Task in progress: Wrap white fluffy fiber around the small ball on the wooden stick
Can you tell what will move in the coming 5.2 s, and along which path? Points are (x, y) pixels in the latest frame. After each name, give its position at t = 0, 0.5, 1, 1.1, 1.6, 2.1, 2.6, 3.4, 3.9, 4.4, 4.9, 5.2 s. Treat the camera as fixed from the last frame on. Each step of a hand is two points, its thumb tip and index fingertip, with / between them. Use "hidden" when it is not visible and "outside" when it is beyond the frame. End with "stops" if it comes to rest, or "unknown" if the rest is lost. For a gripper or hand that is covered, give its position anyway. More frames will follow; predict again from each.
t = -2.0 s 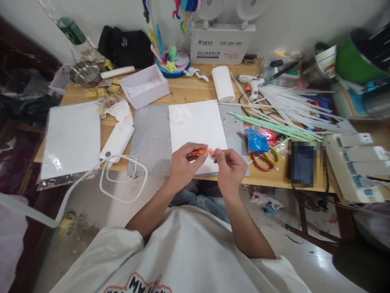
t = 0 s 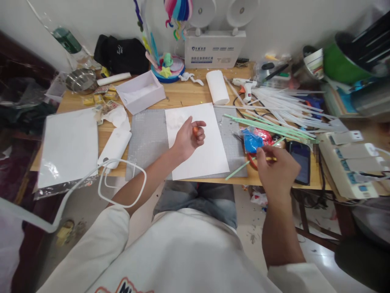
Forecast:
orange clay lump (later mixed with blue): (196, 130) hidden hidden hidden hidden hidden hidden hidden hidden hidden (206, 138) hidden
plastic bag of blue clay: (253, 142) (251, 139) (237, 140) (230, 143) (226, 146) (226, 148) (227, 152) (227, 153) (230, 158) (231, 158) (233, 149) (244, 147)
left hand: (197, 114)/(203, 125) (214, 122)/(215, 121) (220, 127)/(221, 128) (222, 129)/(220, 135) (219, 135)/(218, 140) (215, 144)/(222, 139) (213, 154)/(221, 147) (215, 151)/(220, 153) (218, 156)/(223, 157) (221, 155)/(224, 156) (220, 141)/(223, 142) (218, 132)/(222, 134)
right hand: (258, 151)/(259, 151) (245, 142)/(260, 132) (231, 147)/(240, 132) (225, 151)/(232, 135) (222, 154)/(226, 139) (222, 155)/(224, 140) (223, 156)/(221, 146) (223, 157)/(222, 147) (226, 161)/(222, 151) (224, 161)/(221, 151) (230, 151)/(230, 141) (238, 148)/(240, 137)

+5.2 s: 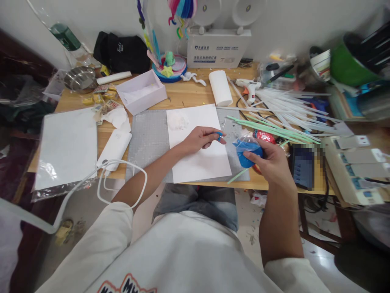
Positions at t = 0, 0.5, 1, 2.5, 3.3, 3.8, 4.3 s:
plastic bag of blue clay: (248, 151) (244, 150) (237, 153) (231, 158) (267, 137) (266, 140) (266, 140)
small piece of blue clay: (219, 135) (213, 138) (207, 141) hidden (209, 139) hidden hidden
left hand: (222, 135)/(225, 137) (212, 122)/(212, 130) (224, 146)/(228, 143) (223, 156)/(218, 159) (221, 129)/(216, 137) (217, 120)/(237, 123) unknown
right hand: (242, 152)/(244, 140) (238, 149)/(240, 138) (231, 154)/(231, 141) (224, 158)/(222, 144) (255, 132)/(268, 118) (190, 131)/(198, 107) (191, 129)/(206, 99)

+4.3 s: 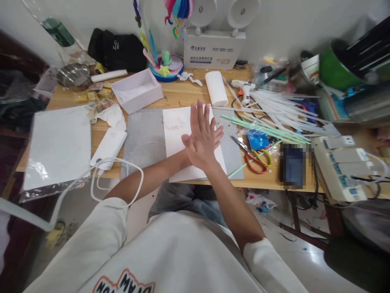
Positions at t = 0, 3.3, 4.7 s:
right hand: (186, 128)/(200, 99) (179, 141)/(185, 112) (211, 147)/(212, 139)

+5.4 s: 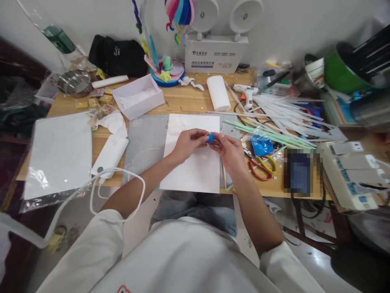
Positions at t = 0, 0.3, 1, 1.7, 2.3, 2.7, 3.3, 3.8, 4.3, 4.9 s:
right hand: (217, 133)/(212, 135) (210, 139)/(211, 135) (214, 141)/(213, 137) (210, 141)/(212, 137) (210, 141)/(212, 138) (210, 143)/(211, 138) (214, 140)/(213, 137) (213, 138)/(213, 135) (212, 139)/(213, 135) (209, 139)/(215, 136)

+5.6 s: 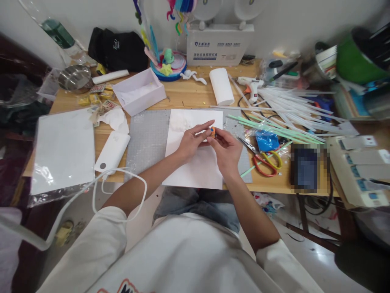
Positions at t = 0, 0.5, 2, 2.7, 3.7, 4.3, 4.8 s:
left hand: (214, 131)/(215, 124) (212, 128)/(210, 133) (181, 123)/(196, 107) (198, 124)/(216, 114) unknown
right hand: (209, 137)/(213, 129) (220, 131)/(215, 128) (189, 145)/(205, 103) (206, 134)/(210, 90) (197, 157)/(195, 106) (199, 146)/(203, 103) (193, 130)/(200, 96)

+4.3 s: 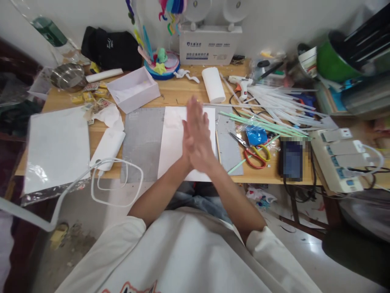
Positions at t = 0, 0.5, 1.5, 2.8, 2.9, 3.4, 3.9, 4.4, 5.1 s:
left hand: (186, 127)/(199, 115) (182, 125)/(203, 114) (189, 123)/(208, 112) (196, 140)/(199, 134) (198, 139)/(201, 131) (198, 138)/(204, 132) (194, 147)/(198, 144) (196, 149)/(198, 146) (196, 149)/(198, 146)
right hand: (191, 138)/(194, 100) (186, 125)/(192, 93) (181, 135)/(186, 101) (204, 129)/(202, 128) (204, 131)/(202, 129) (200, 104)/(199, 93) (185, 112)/(192, 97) (202, 96)/(199, 81) (200, 91)/(201, 75)

